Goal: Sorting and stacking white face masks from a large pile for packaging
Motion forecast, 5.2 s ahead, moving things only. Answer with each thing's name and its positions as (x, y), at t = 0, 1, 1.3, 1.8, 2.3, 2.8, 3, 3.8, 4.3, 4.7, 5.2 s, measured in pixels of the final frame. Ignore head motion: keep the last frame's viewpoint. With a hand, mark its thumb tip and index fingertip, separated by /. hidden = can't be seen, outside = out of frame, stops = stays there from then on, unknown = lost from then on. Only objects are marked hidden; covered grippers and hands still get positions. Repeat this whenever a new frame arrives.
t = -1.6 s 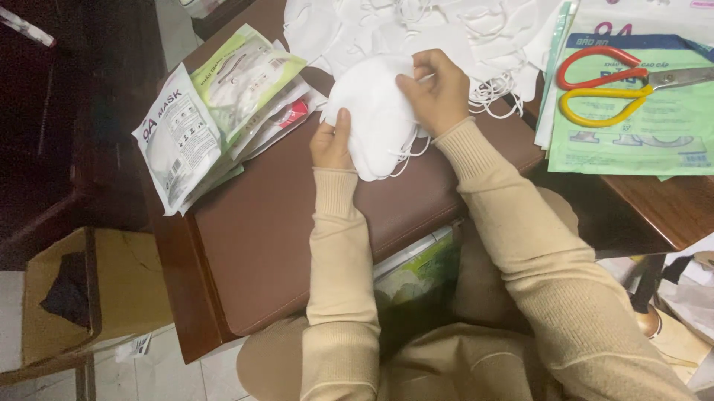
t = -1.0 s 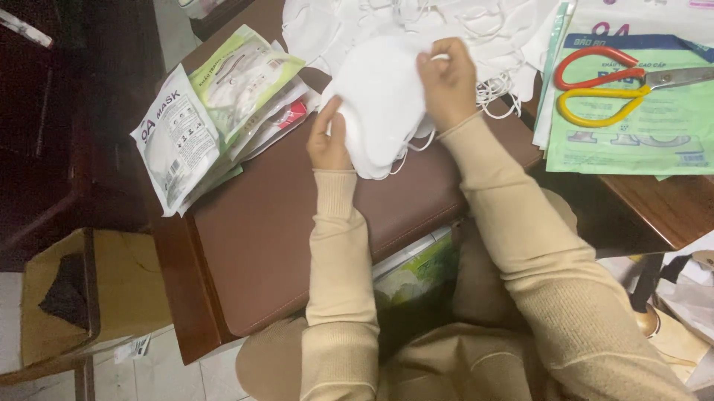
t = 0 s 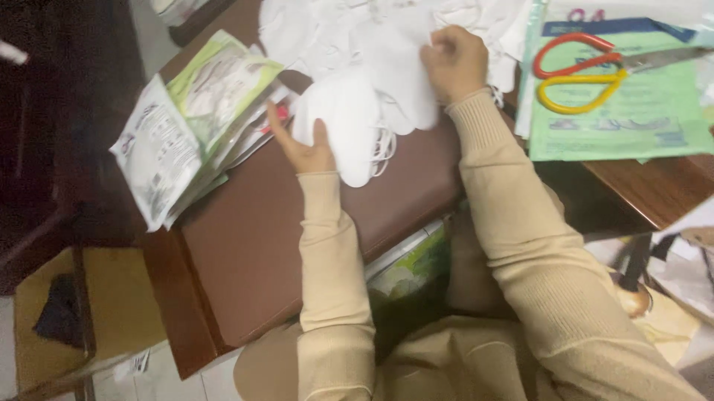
stack of white face masks: (344, 123) (301, 114) (280, 125) (280, 124) (337, 128) (336, 127) (337, 127) (335, 127) (334, 133) (339, 126) (339, 125)
white folded face mask: (399, 72) (354, 116) (342, 119) (337, 108) hidden hidden hidden hidden hidden hidden hidden
white folded face mask: hidden hidden hidden hidden (396, 51) (395, 42) (395, 47) (393, 58) (358, 75) (337, 110) (337, 111)
white folded face mask: hidden hidden hidden hidden hidden hidden hidden hidden hidden (394, 60) (393, 42)
left hand: (315, 121)/(267, 105) (285, 123)/(246, 104) (271, 128)/(220, 114) (266, 129)/(226, 114) (315, 132)/(316, 117) (317, 131)/(316, 116) (316, 131)/(319, 116) (316, 128)/(317, 113) (298, 110)/(318, 111) (313, 117)/(315, 112) (315, 117)/(315, 111)
right hand: (428, 48)/(431, 41) (365, 75)/(368, 73) (341, 128)/(365, 81) (349, 125)/(337, 98) (419, 72)/(425, 34) (423, 41)/(437, 11) (427, 23)/(425, 16) (435, 45)/(431, 38) (389, 51)/(396, 47) (404, 47)/(418, 24) (419, 24)/(429, 12)

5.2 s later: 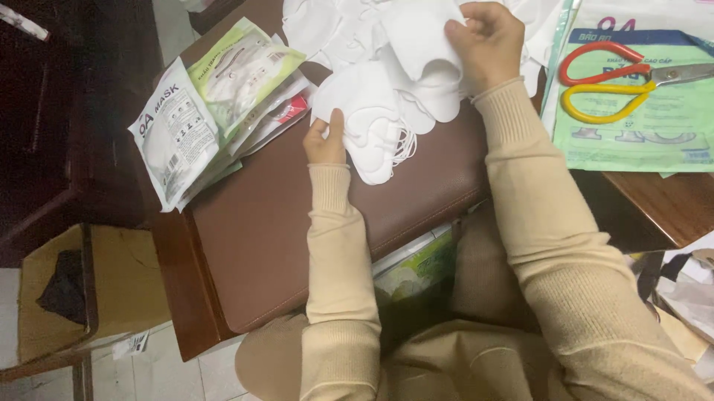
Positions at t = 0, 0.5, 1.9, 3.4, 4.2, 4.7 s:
white folded face mask: (422, 40) (362, 103) hidden hidden hidden hidden
white folded face mask: hidden hidden (428, 58) (418, 53) (360, 101) (360, 100)
white folded face mask: hidden hidden hidden hidden (413, 51) (429, 51)
left hand: (337, 110)/(337, 104) (339, 110)/(339, 106) (333, 111)/(332, 105) (337, 111)/(335, 110) (340, 110)/(333, 102) (338, 108)/(323, 93)
right hand: (450, 24)/(461, 12) (394, 64)/(403, 53) (446, 53)/(478, 20) (454, 42)/(454, 44) (420, 49)/(431, 43) (455, 34)/(454, 34)

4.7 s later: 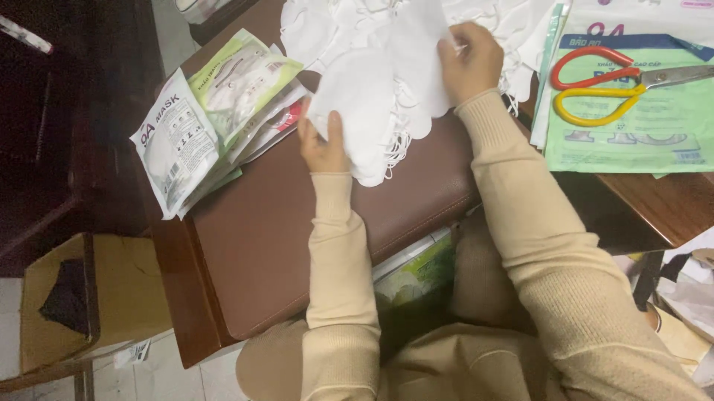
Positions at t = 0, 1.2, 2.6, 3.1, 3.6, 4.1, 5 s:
stack of white face masks: (357, 116) (316, 115) (347, 119) stops
white folded face mask: hidden hidden (427, 67) (427, 67) (422, 71) (419, 76) (415, 81)
left hand: (333, 116)/(319, 101) (282, 115)/(284, 106) (323, 105)/(327, 103) (326, 116)/(329, 110) stops
right hand: (447, 42)/(446, 41) (360, 136)/(368, 81) (359, 105)/(373, 97) (434, 69)/(467, 23) (445, 52)/(458, 36) (437, 67)/(461, 36) (434, 68)/(455, 50)

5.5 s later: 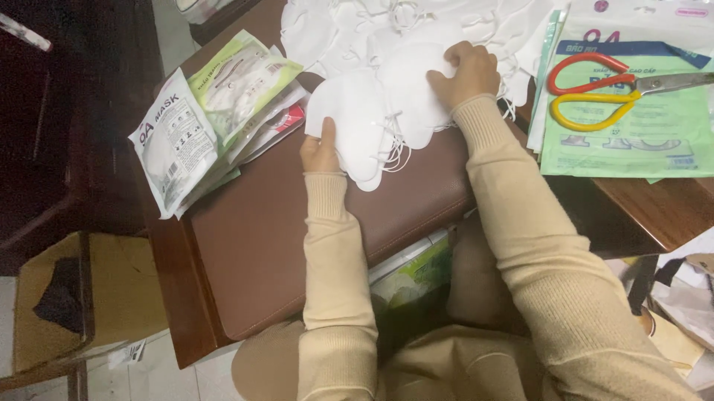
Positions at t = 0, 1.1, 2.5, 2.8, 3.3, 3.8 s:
white folded face mask: (413, 89) (344, 118) hidden hidden hidden hidden
white folded face mask: hidden hidden (424, 71) (423, 71) (344, 110) (342, 113)
right hand: (433, 73)/(447, 60) (425, 55)/(436, 40) (440, 73)/(465, 37) (445, 60)/(448, 55) (370, 100)/(376, 91) (442, 72)/(467, 35)

